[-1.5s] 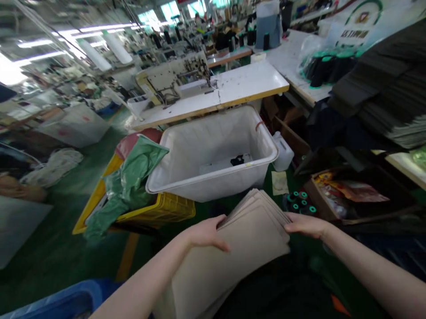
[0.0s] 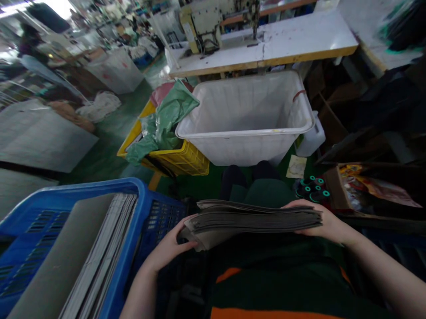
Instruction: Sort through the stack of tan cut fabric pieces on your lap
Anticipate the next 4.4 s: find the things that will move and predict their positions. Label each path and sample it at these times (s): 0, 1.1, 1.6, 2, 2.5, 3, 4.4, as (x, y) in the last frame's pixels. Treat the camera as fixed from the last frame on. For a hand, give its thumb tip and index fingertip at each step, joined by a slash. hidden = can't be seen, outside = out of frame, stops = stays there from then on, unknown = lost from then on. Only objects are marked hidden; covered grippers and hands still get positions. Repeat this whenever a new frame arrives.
stack of tan cut fabric pieces: (252, 222) (249, 214) (243, 210) (245, 207) (257, 209) (250, 220) (264, 241)
right hand: (301, 233)/(287, 208) (292, 222)/(289, 197) (294, 222)/(284, 193) (295, 219)/(285, 195) (305, 232)/(295, 202) (309, 229)/(295, 197) (311, 231)/(292, 210)

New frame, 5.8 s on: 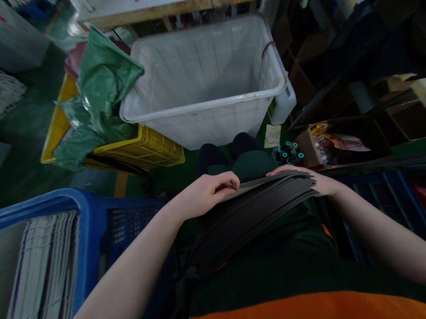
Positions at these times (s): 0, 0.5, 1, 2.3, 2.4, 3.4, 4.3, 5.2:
left hand: (234, 192)/(238, 193) (238, 211)/(241, 205) (236, 206)/(239, 200) (241, 215)/(241, 199) (242, 214)/(241, 200) (242, 214)/(240, 203) (237, 211)/(240, 202) (233, 204)/(238, 200)

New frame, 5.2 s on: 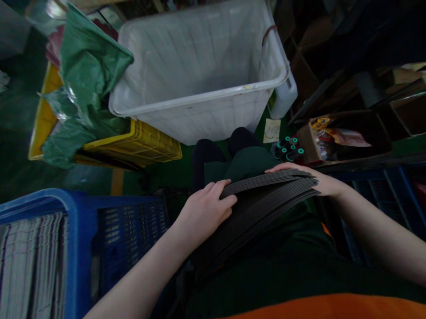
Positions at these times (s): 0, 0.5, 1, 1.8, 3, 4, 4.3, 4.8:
stack of tan cut fabric pieces: (252, 209) (254, 207) (249, 208) (240, 215) (235, 207) (235, 205) stops
left hand: (230, 204)/(236, 200) (223, 198)/(248, 186) (224, 195)/(248, 178) (235, 201)/(235, 184) (230, 192)/(229, 183) (230, 189)/(230, 180) (219, 194)/(225, 178) (210, 201)/(229, 194)
right hand: (294, 190)/(273, 170) (303, 198)/(290, 179) (295, 203)/(272, 192) (268, 209)/(248, 204) (263, 206)/(243, 200) (264, 204)/(242, 198) (264, 202)/(242, 199) (264, 200)/(247, 198)

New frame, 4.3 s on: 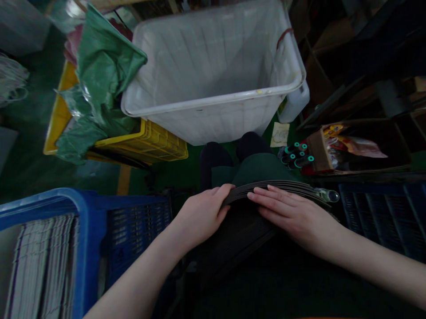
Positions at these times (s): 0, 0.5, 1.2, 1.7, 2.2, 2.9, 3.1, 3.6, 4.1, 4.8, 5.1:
stack of tan cut fabric pieces: (248, 219) (248, 216) (249, 218) (254, 220) (256, 217) (256, 218) (257, 218) (259, 216) stops
left hand: (230, 205)/(236, 188) (222, 213)/(241, 205) (221, 203)/(237, 209) (256, 235)/(249, 213) (251, 227)/(250, 210) (246, 213)/(251, 203) (239, 205)/(254, 195) (255, 243)/(249, 219) (247, 230)/(248, 219) (246, 228)/(247, 218) (244, 224)/(249, 215)
right hand: (278, 218)/(255, 212) (277, 215)/(259, 211) (277, 217)/(261, 210) (282, 220)/(258, 212) (286, 236)/(264, 232) (284, 234)/(264, 229) (286, 236)/(265, 231) (287, 235)/(269, 231) (287, 235)/(271, 234) stops

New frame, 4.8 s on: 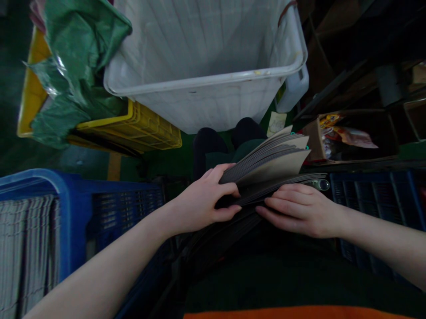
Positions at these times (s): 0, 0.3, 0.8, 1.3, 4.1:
stack of tan cut fabric pieces: (252, 195) (251, 195) (254, 197) (256, 198) (217, 146)
left hand: (238, 208)/(239, 200) (236, 205)/(241, 197) (248, 229)/(243, 199) (244, 224)/(241, 204) (204, 137)/(214, 131)
right hand: (277, 213)/(262, 213) (277, 214)/(263, 214) (281, 214)/(270, 214) (283, 219)/(281, 221) unknown

